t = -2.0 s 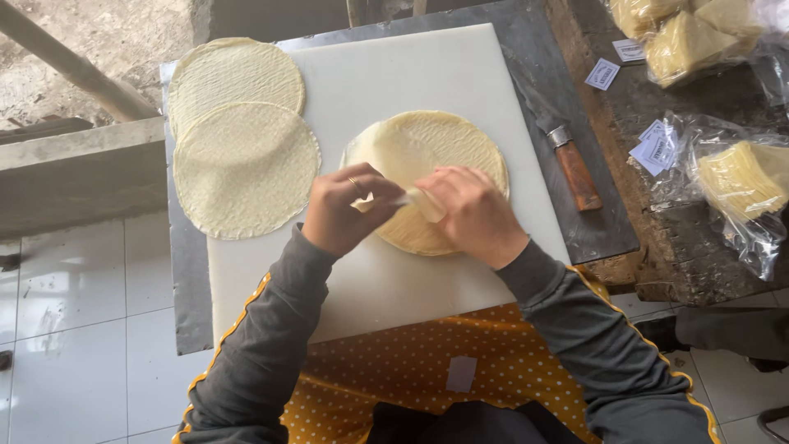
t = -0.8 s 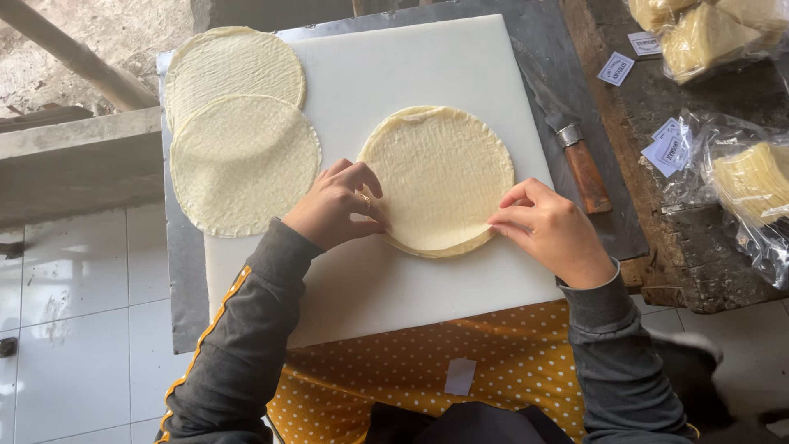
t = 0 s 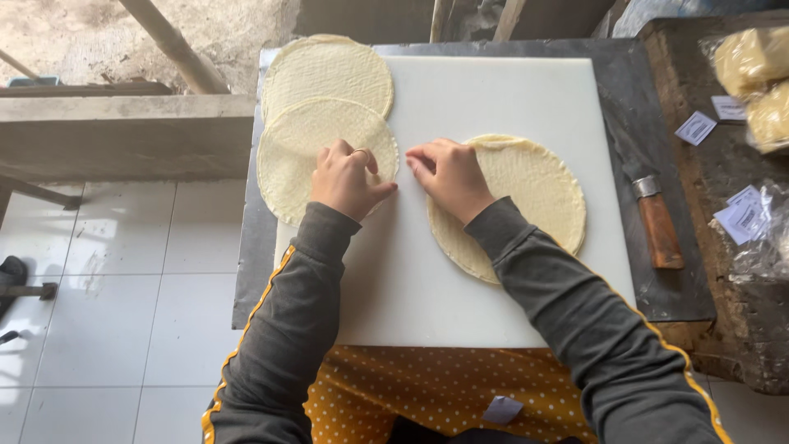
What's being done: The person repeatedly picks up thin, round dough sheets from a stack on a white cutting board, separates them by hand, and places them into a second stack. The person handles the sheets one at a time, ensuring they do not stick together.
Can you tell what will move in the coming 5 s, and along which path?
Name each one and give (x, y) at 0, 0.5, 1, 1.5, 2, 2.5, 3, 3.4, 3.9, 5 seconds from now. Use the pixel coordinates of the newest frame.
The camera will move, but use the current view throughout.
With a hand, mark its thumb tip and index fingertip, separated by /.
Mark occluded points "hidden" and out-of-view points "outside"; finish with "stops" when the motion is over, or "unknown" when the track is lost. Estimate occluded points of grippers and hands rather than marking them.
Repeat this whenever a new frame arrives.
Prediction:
thin round dough sheet: (323, 154) (355, 153) (362, 155) (362, 155) (361, 153) (363, 153) (363, 154) (361, 153) stops
left hand: (389, 189)/(371, 174) (404, 170)/(398, 168) (390, 153)/(397, 156) (388, 147)/(393, 149) (394, 156)/(401, 159) (395, 157)/(400, 161) (394, 156)/(402, 162) (402, 160)/(402, 162) (405, 161)/(405, 163) (394, 153)/(383, 156)
right hand: (408, 155)/(406, 148) (412, 158)/(406, 139) (406, 165)/(399, 143) (407, 163)/(405, 156) (411, 159)/(410, 152) (412, 160)/(409, 154) (414, 161)/(410, 155) (412, 164)/(412, 158) (414, 163)/(417, 161) (419, 159)/(410, 155)

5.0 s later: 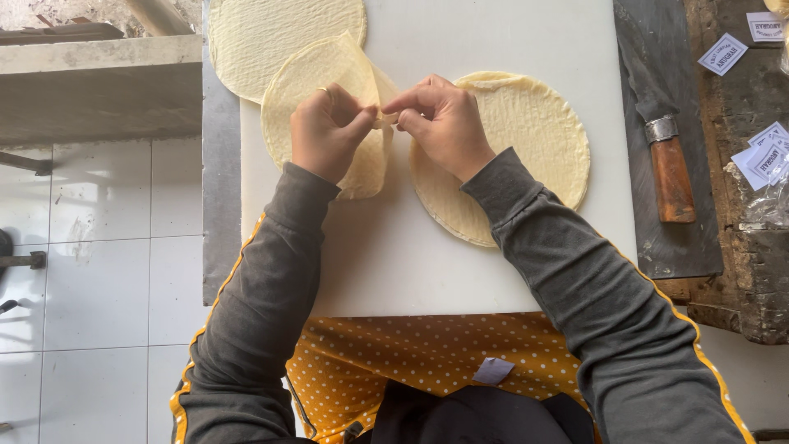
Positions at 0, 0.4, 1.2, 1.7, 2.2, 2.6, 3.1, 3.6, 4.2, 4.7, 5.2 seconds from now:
thin round dough sheet: (325, 109) (327, 104) (338, 109) (339, 106) (359, 131) (351, 123) (357, 118) (350, 118) (289, 101) (292, 130) (292, 130)
thin round dough sheet: (387, 99) (393, 110) (400, 124) (397, 101) (412, 149) (418, 125) (422, 130) (430, 108) (476, 59) (599, 255) (599, 264)
left hand: (372, 108)/(360, 111) (371, 119)/(377, 111) (364, 107)/(366, 94) (337, 79)/(322, 63) (383, 114)/(368, 91) (334, 79)/(325, 63) (383, 102)/(372, 92) (334, 78)/(324, 76) (200, 51)/(209, 54) (498, 237)/(478, 109) (466, 187)/(472, 173)
right hand: (401, 113)/(391, 110) (397, 112)/(402, 107) (389, 117)/(400, 111) (411, 103)/(397, 93) (394, 118)/(384, 101) (408, 111)/(411, 64) (412, 97)/(419, 85) (433, 71)/(426, 86) (580, 5)/(559, 10) (605, 171)/(568, 170) (636, 176)/(626, 175)

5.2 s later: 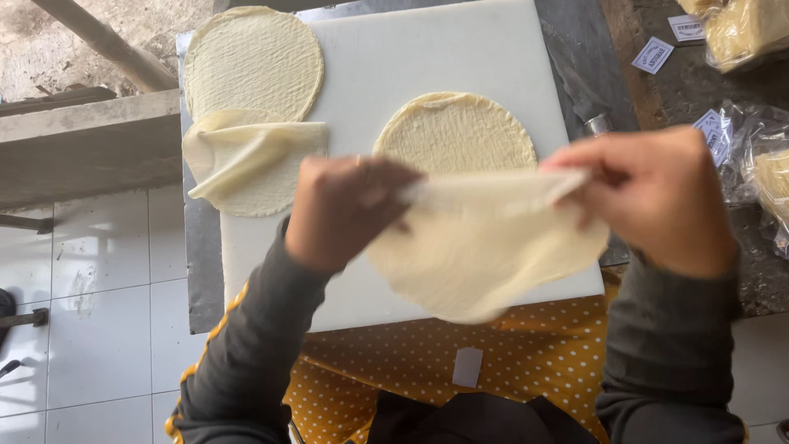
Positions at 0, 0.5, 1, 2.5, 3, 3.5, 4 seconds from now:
thin round dough sheet: (255, 163) (255, 163) (255, 163) (270, 164) (332, 195) (454, 210) (450, 172)
thin round dough sheet: (483, 241) (455, 168) (452, 163) (450, 172) stops
left hand: (408, 197)/(411, 183) (400, 142)/(389, 105) (398, 165)/(386, 119) (300, 150)/(294, 127) (333, 170)/(328, 154) (387, 184)/(369, 132) (415, 215)/(417, 207)
right hand: (555, 169)/(549, 171) (517, 135)/(530, 100) (525, 159)/(529, 125) (437, 176)/(441, 154) (362, 200)/(374, 143) (499, 158)/(506, 153) (508, 204)/(501, 200)

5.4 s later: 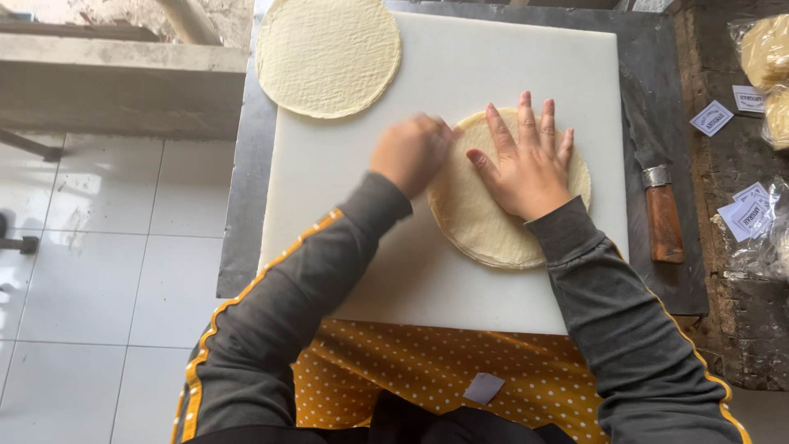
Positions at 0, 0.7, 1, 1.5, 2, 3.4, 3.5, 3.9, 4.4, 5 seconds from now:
stack of round dough sheets: (328, 52) (342, 53) (370, 68) (369, 65) (372, 71) (420, 70) (430, 78) (470, 31) (357, 78) (357, 78)
thin round dough sheet: hidden hidden hidden (369, 61) (379, 59) (308, 73) (292, 66) (149, 79) (195, 8) (556, 162)
left hand: (459, 133)/(445, 136) (386, 76)/(382, 79) (411, 96)/(408, 98) (416, 90)/(408, 89) (392, 72)/(388, 63) (284, 68)/(285, 42) (266, 66)/(261, 42) (157, 69)/(142, 62) outside (507, 121)/(524, 74)
right hand: (468, 153)/(489, 107) (462, 74)/(444, 84) (424, 64)/(417, 73) (428, 85)/(417, 84) (437, 87)/(438, 74) (462, 62)/(468, 41) (476, 45)/(483, 23) outside (405, 60)/(436, 4) (595, 141)/(609, 100)

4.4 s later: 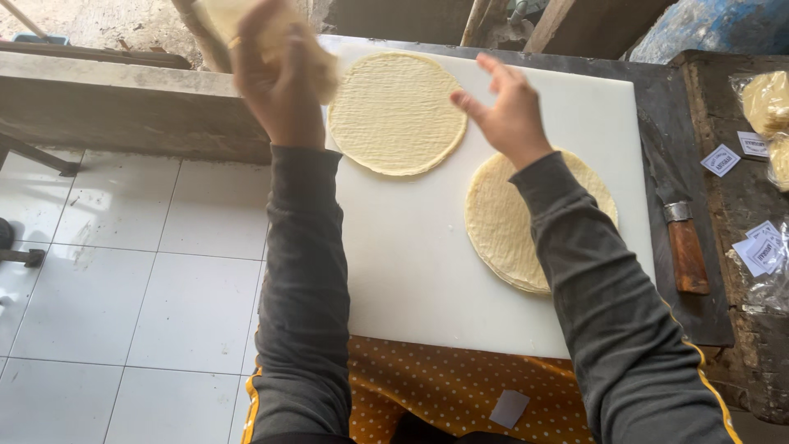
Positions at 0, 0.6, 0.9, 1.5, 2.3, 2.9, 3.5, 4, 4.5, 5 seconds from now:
thin round dough sheet: (277, 43) (600, 197) (589, 186) (563, 212) (555, 218) stops
left hand: (297, 32)/(273, 2) (556, 158)/(575, 118) (525, 220)/(573, 153) (482, 212)/(493, 208) (499, 237)/(520, 195) (442, 163)/(435, 159) (459, 147)/(445, 135) (440, 141)/(438, 140) (435, 136)/(435, 136) (435, 143)/(435, 142)
right hand: (451, 98)/(481, 51) (630, 179)/(641, 144) (603, 230)/(615, 197) (599, 277)/(600, 267) (584, 280)/(588, 259) (499, 138)/(500, 142) (466, 129)/(454, 128) (455, 150)/(453, 141) (449, 149)/(451, 146) (444, 151)/(453, 148)

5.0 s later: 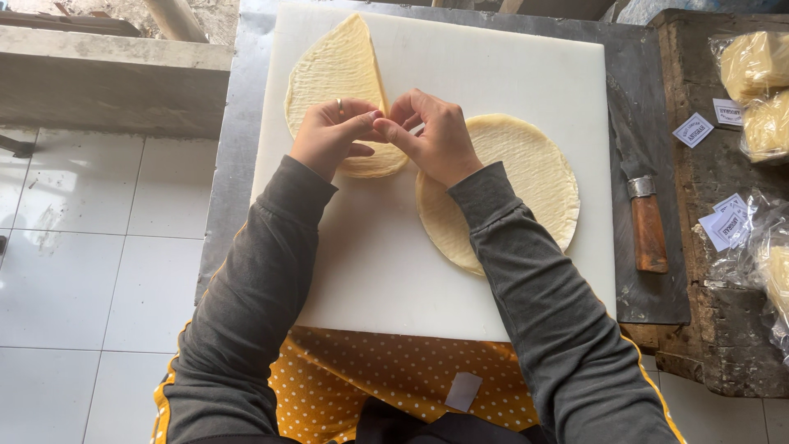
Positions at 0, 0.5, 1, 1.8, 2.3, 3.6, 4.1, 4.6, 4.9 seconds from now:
stack of round dough sheets: (340, 92) (343, 95) (342, 94) (348, 95) (348, 93) (358, 110) (355, 110) (373, 111) (371, 121)
left hand: (373, 114)/(375, 114) (367, 105)/(369, 105) (384, 116)/(378, 114) (380, 117)/(368, 81) (386, 103)/(373, 103) (366, 101)/(361, 93) (370, 109)/(372, 90) (365, 98)/(349, 71) (377, 109)/(364, 63)
right hand: (380, 124)/(394, 120) (391, 113)/(396, 118) (397, 111)/(391, 113) (405, 112)/(403, 105) (388, 113)/(408, 93) (410, 110)/(412, 58) (388, 106)/(395, 93) (428, 101)/(444, 60) (400, 111)/(399, 67)

